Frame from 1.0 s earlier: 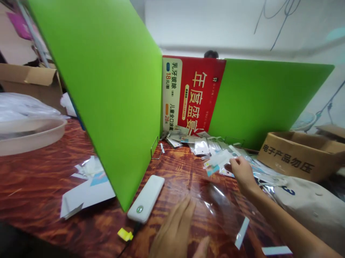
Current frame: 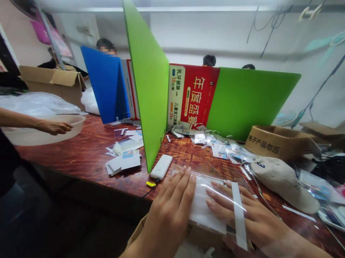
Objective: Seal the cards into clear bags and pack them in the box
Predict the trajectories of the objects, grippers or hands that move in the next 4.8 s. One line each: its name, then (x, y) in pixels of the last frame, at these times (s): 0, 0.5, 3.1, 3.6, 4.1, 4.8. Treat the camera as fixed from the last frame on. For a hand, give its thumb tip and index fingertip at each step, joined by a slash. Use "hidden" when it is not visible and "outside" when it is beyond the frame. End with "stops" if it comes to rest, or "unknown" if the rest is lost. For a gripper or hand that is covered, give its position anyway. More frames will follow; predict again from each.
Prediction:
card in clear bag: (208, 204) (207, 235) hidden hidden hidden outside
card in clear bag: hidden hidden hidden (220, 146) (236, 153) (258, 220)
left hand: (184, 202)/(199, 181) (203, 239)/(208, 206) (241, 226)/(236, 203) (230, 150)/(224, 147) (234, 158)/(235, 152) (264, 232)/(275, 217)
right hand: (224, 224)/(204, 206) (217, 235)/(201, 223) unknown

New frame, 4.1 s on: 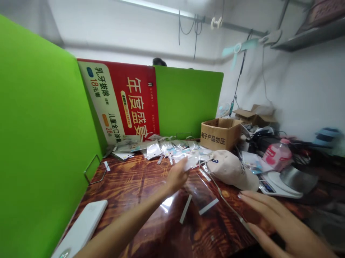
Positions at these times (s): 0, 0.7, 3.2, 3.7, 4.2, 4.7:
card in clear bag: (190, 163) outside hidden hidden hidden hidden
card in clear bag: hidden hidden hidden (170, 156) (173, 163) (135, 209)
left hand: (189, 169)/(189, 160) outside unknown
right hand: (247, 227)/(234, 201) outside unknown

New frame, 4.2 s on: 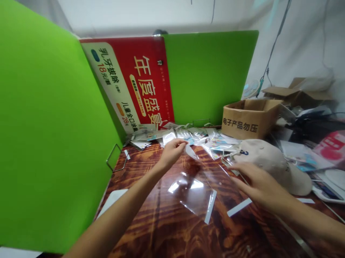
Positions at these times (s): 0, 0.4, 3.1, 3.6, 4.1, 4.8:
card in clear bag: (192, 154) (153, 214) hidden hidden hidden hidden
card in clear bag: hidden hidden hidden hidden (157, 219) outside
translucent white nail file: hidden hidden hidden hidden (164, 134) outside
left hand: (188, 143)/(188, 144) (142, 163)/(147, 166) unknown
right hand: (231, 177)/(229, 171) (155, 187)/(158, 184) (159, 130)/(161, 127) (159, 141)/(159, 137) (158, 138)/(160, 137) outside/(140, 249)

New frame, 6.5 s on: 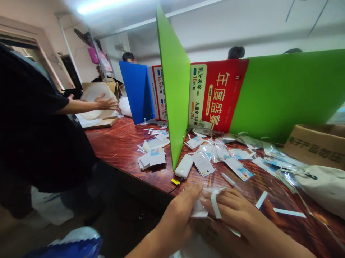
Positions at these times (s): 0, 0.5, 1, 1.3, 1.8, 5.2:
card in clear bag: (202, 206) (222, 239) outside (197, 243) outside hidden
left hand: (200, 215)/(206, 188) (219, 231)/(219, 200) (211, 238)/(226, 225) (184, 213)/(187, 205) (211, 244)/(212, 232) (185, 224)/(196, 215)
right hand: (217, 219)/(205, 221) (229, 223)/(217, 217) (223, 218)/(212, 218) (257, 210)/(252, 215) (240, 253)/(233, 244) (224, 229)/(218, 215)

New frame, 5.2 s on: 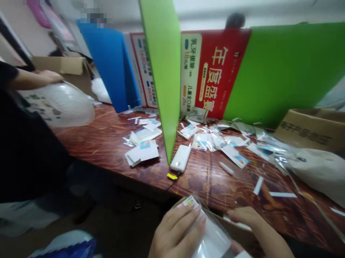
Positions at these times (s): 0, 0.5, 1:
card in clear bag: (208, 233) (178, 211) (152, 206)
left hand: (192, 241)/(203, 225) (184, 224)/(193, 210) (140, 216)/(157, 195)

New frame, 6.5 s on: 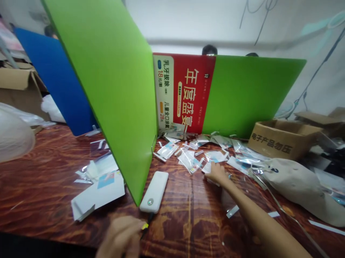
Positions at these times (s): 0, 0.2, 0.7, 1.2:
card in clear bag: (216, 172) (214, 170) (209, 221) outside
right hand: (205, 166)/(208, 164) (201, 163)/(203, 161) (235, 249)/(233, 223) outside

